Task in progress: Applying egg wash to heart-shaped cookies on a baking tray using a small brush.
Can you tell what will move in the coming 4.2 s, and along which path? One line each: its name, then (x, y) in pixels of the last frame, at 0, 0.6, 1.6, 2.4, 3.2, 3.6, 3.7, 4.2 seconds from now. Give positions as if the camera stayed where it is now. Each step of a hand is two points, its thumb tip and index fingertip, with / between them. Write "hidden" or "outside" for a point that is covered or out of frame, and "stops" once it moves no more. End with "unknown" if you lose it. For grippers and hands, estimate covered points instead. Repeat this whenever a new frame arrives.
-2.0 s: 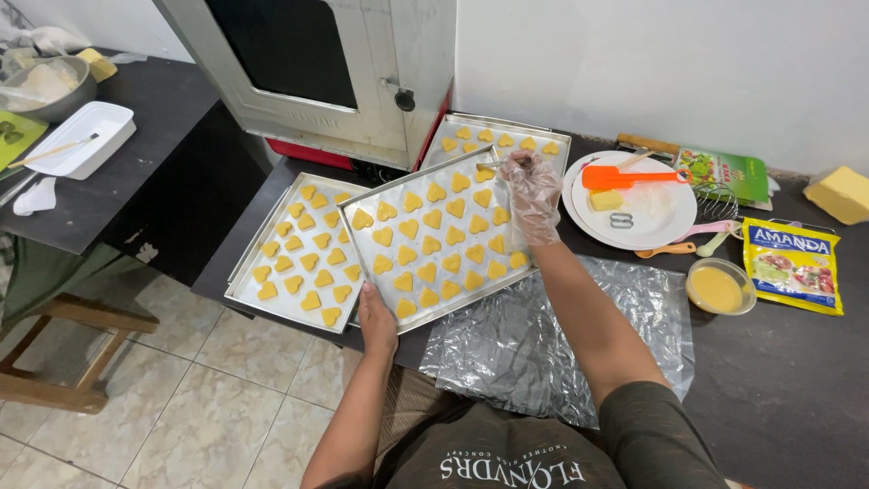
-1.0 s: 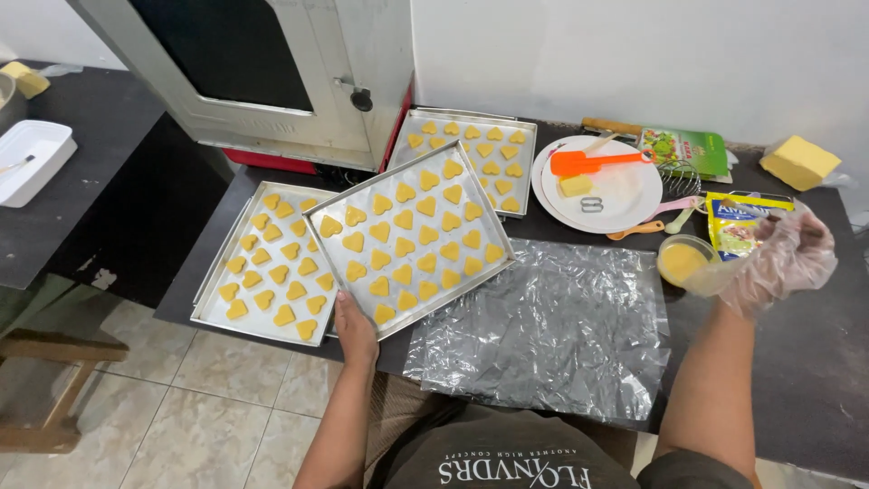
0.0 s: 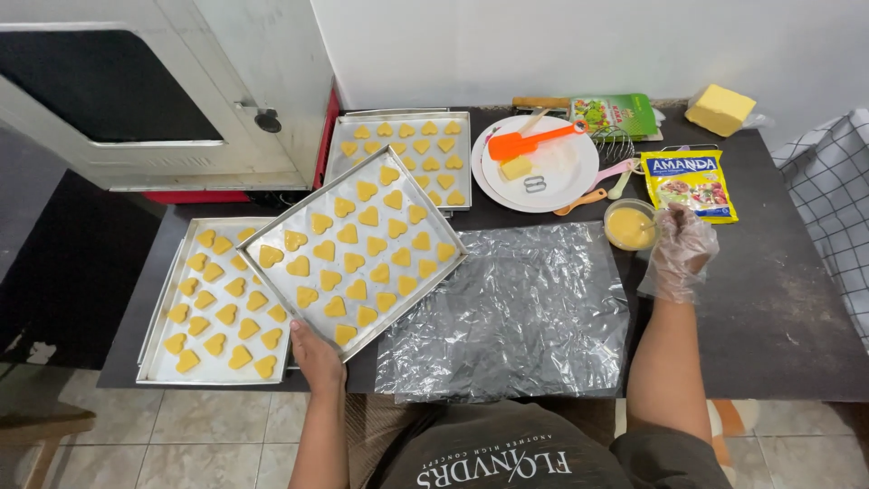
small pastry brush: (664, 221) (675, 220) (676, 214) (666, 219) (675, 220) (681, 221) (680, 219) (588, 166)
right hand: (670, 209)/(671, 203) (692, 208)/(693, 203) (691, 209)/(711, 204) (680, 214)/(680, 207) (689, 208)/(693, 207) (702, 210)/(703, 207) (696, 207)/(701, 206) (627, 159)/(634, 161)

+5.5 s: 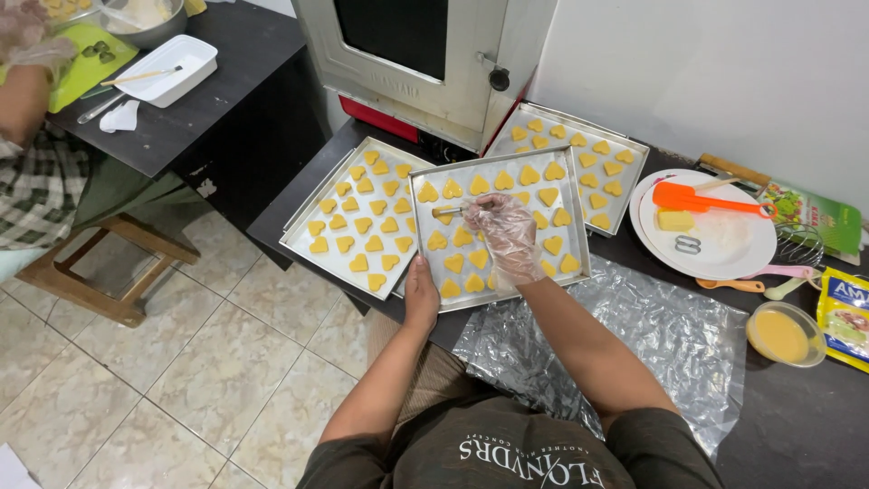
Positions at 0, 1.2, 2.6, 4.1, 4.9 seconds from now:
small pastry brush: (459, 209) (464, 215) (474, 211) (798, 228) (821, 340)
right hand: (469, 209)/(471, 204) (473, 215)/(475, 207) (487, 213)/(489, 205) (855, 236)/outside (830, 335)/(838, 332)

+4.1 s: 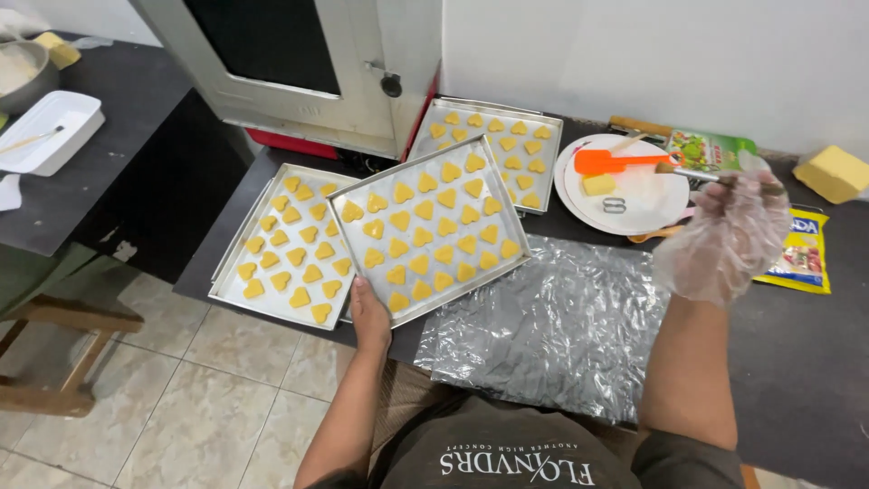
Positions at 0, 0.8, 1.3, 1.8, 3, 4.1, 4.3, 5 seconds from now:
small pastry brush: (698, 174) (743, 268) (750, 271) (762, 275) (773, 277) (466, 209) (428, 213) (415, 213)
right hand: (745, 172)/(760, 176) (749, 262)/(755, 258) (778, 263)/(783, 268) (798, 281)/(799, 270) (803, 281)/(818, 268) (489, 204)/(498, 199) (445, 208)/(453, 203) (427, 209)/(434, 201)

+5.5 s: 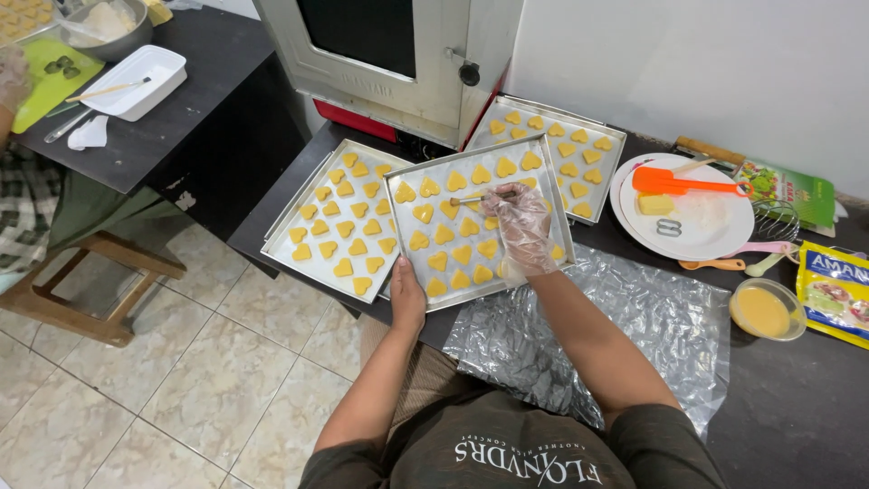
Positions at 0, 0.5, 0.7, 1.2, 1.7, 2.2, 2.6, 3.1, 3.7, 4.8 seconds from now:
small pastry brush: (474, 200) (467, 205) (466, 207) (478, 200) (472, 210) (472, 207) (531, 177) (809, 245) (808, 318) (829, 326)
right hand: (487, 196)/(495, 190) (483, 200)/(490, 192) (480, 203)/(488, 195) (492, 196)/(502, 191) (486, 203)/(494, 196) (490, 200)/(499, 193) (558, 176)/(570, 168) (864, 254)/outside (840, 315)/(851, 319) (853, 319)/(860, 323)

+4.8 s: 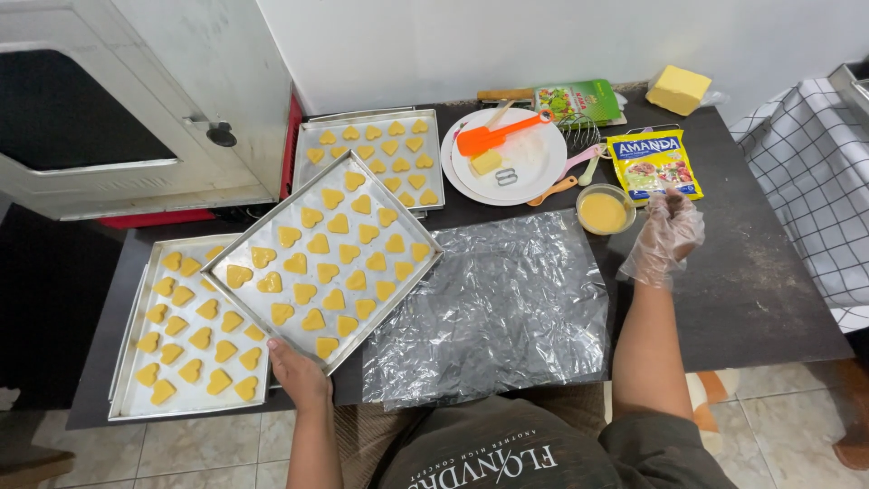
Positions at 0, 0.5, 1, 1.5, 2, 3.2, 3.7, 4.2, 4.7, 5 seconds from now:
small pastry brush: (649, 204) (653, 203) (646, 205) (652, 202) (651, 194) (339, 239) (334, 240) (346, 228) (337, 245) (346, 236)
right hand: (661, 190)/(667, 190) (675, 192)/(678, 189) (668, 189)/(678, 202) (673, 192)/(680, 202) (678, 177)/(693, 181) (352, 232)/(360, 224) (349, 236)/(353, 226) (364, 224)/(366, 217) (352, 240)/(355, 229) (361, 232)/(365, 221)

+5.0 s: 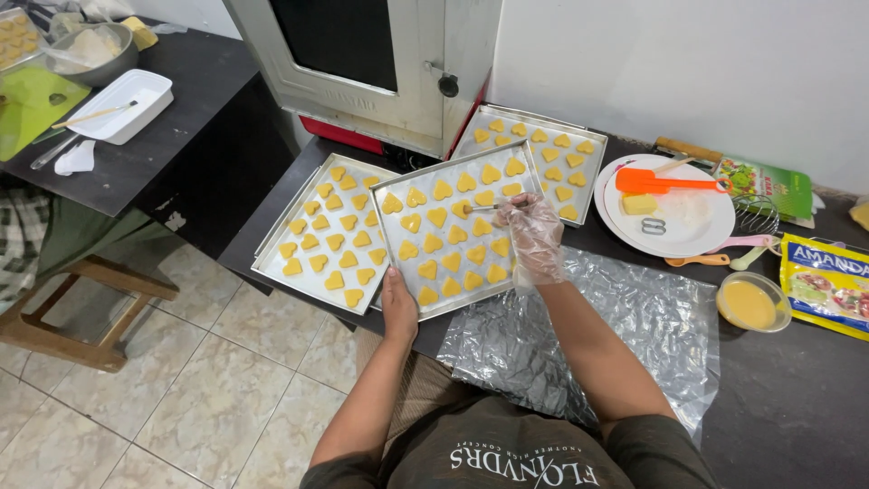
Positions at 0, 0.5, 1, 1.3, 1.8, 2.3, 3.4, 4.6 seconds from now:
small pastry brush: (489, 208) (485, 212) (492, 207) (481, 205) (552, 179) (822, 240) (781, 303) (806, 311)
right hand: (504, 211)/(512, 203) (499, 215)/(507, 206) (511, 208)/(518, 200) (501, 206)/(508, 199) (579, 174)/(596, 170) outside (791, 301)/(802, 292) (838, 305)/(842, 306)

